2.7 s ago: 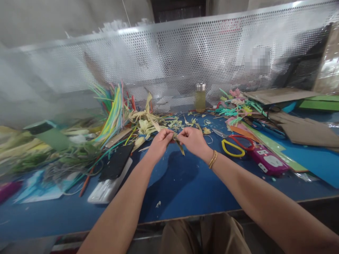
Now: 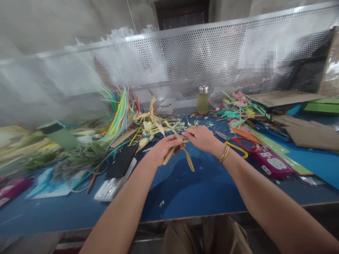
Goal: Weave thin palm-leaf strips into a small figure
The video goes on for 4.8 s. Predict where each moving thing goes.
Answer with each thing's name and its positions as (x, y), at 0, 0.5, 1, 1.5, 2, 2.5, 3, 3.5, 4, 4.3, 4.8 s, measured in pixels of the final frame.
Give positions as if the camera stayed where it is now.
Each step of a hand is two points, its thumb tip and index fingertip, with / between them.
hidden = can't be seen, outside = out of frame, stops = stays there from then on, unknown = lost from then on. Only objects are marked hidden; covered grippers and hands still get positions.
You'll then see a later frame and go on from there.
pale yellow palm-leaf strip figure: (180, 143) (181, 143) (174, 135) (174, 136) (170, 137) (173, 137) (173, 138) (171, 140) (180, 145) (182, 140) (182, 142)
left hand: (182, 139)/(183, 140) (184, 143)/(184, 141) (176, 134)/(173, 125) (176, 134)/(174, 126) (173, 132)/(170, 128) (173, 135)/(172, 127) (179, 136)/(175, 139) (177, 137)/(173, 140) (183, 144)/(185, 147) (181, 138)/(182, 140) (186, 142)/(182, 143)
right hand: (183, 133)/(189, 140) (187, 127)/(192, 133) (176, 141)/(183, 144) (177, 142)/(180, 147) (171, 151)/(176, 157) (181, 137)/(181, 139) (180, 139)/(182, 143) (184, 139)/(185, 144) (184, 135)/(184, 144) (181, 135)/(183, 139) (181, 132)/(185, 136)

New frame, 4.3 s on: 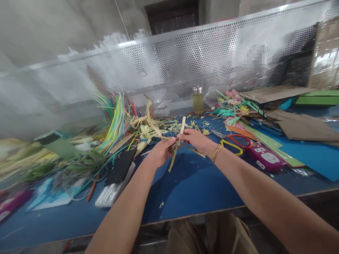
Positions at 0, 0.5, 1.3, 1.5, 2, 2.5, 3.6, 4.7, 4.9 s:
pale yellow palm-leaf strip figure: (178, 141) (178, 143) (181, 146) (183, 147) (184, 149) (187, 150) (177, 139) (174, 140) (176, 144)
left hand: (176, 139)/(178, 141) (182, 143)/(178, 145) (187, 148)/(182, 148) (186, 146)/(183, 147) (186, 147)/(185, 150) (190, 150)/(189, 151) (179, 141)/(178, 133) (177, 141)/(176, 142) (178, 146)/(178, 133)
right hand: (176, 136)/(179, 140) (176, 134)/(181, 138) (174, 137)/(175, 131) (178, 135)/(178, 138) (177, 133)/(179, 139) (182, 129)/(182, 135) (179, 141)/(180, 146) (177, 143)/(182, 151) (183, 131)/(186, 135)

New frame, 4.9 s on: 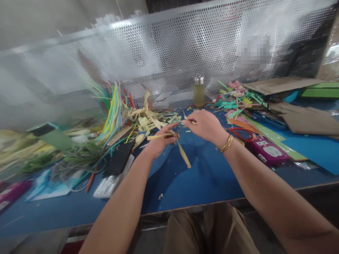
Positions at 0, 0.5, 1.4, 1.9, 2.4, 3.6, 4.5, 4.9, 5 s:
pale yellow palm-leaf strip figure: (176, 137) (171, 130) (175, 129) (178, 129) (176, 130) (176, 134) (179, 136) (178, 130) (178, 128)
left hand: (178, 139)/(178, 126) (174, 132)/(172, 131) (177, 132)/(179, 135) (174, 129)/(181, 136) (178, 132)/(179, 131) (177, 135)/(177, 135) (180, 134)/(181, 137) (174, 129)/(175, 127) (173, 129)/(173, 126)
right hand: (183, 124)/(186, 128) (179, 127)/(184, 137) (179, 130)/(176, 128) (179, 126)/(181, 129) (180, 129)/(177, 128) (180, 129)/(179, 133) (178, 126)/(180, 132) (179, 121)/(181, 126) (180, 120)/(181, 125)

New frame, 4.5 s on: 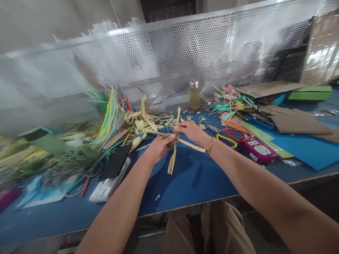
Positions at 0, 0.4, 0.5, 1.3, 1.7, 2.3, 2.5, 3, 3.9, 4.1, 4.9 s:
pale yellow palm-leaf strip figure: (175, 137) (174, 131) (174, 130) (173, 130) (171, 134) (173, 132) (172, 134) (172, 132) (174, 135) (171, 135) (174, 138)
left hand: (176, 135)/(178, 138) (171, 131)/(172, 128) (169, 130)/(170, 128) (174, 132)/(171, 133) (172, 133)/(170, 135) (174, 134)/(173, 134) (173, 134)/(171, 134) (172, 133)/(171, 132) (179, 137)/(176, 137) (176, 137)/(173, 139) (178, 138)/(176, 139)
right hand: (174, 128)/(177, 134) (175, 123)/(178, 128) (176, 122)/(177, 126) (172, 131)/(172, 132) (171, 133)/(173, 137) (173, 135)/(173, 136) (171, 138)/(171, 138) (172, 135)/(172, 136) (174, 129)/(181, 136) (174, 127)/(182, 135) (170, 131)/(173, 133)

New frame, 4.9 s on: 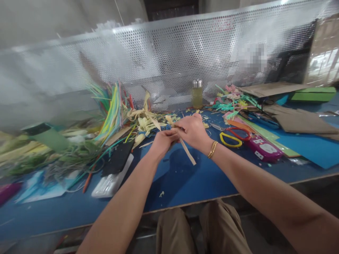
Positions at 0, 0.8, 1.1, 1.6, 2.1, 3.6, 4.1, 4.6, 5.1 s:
pale yellow palm-leaf strip figure: (179, 135) (172, 131) (169, 126) (167, 124) (166, 126) (170, 124) stops
left hand: (183, 135)/(180, 136) (177, 130)/(174, 130) (168, 124)/(170, 124) (169, 124)/(165, 122) (166, 125)/(163, 123) (166, 126)/(170, 124) stops
right hand: (175, 127)/(177, 130) (174, 134)/(178, 143) (179, 123)/(177, 135) (167, 136)/(171, 141) (168, 139)/(170, 146) (184, 128)/(182, 136) (177, 130)/(179, 137) (177, 128)/(176, 137) (176, 131)/(177, 136)

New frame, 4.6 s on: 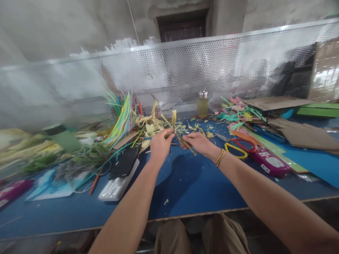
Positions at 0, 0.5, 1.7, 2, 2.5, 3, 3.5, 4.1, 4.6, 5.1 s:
pale yellow palm-leaf strip figure: (175, 133) (175, 132) (179, 134) (178, 134) (178, 132) (180, 134) (179, 133) (183, 134) (180, 133) (180, 133)
left hand: (174, 135)/(175, 132) (174, 134)/(175, 132) (177, 136)/(180, 133) (176, 135)/(178, 133) (177, 134)/(176, 131) (178, 134)/(180, 135) (177, 133)/(180, 133) (183, 137)/(183, 134) (180, 133)/(179, 130) (183, 135)/(181, 132)
right hand: (183, 136)/(182, 144) (183, 139)/(183, 143) (182, 138)/(179, 139) (180, 138)/(181, 141) (180, 138)/(181, 141) (182, 137)/(180, 140) (184, 136)/(180, 134) (185, 134)/(190, 135) (186, 134)/(185, 136) (186, 135)/(186, 136)

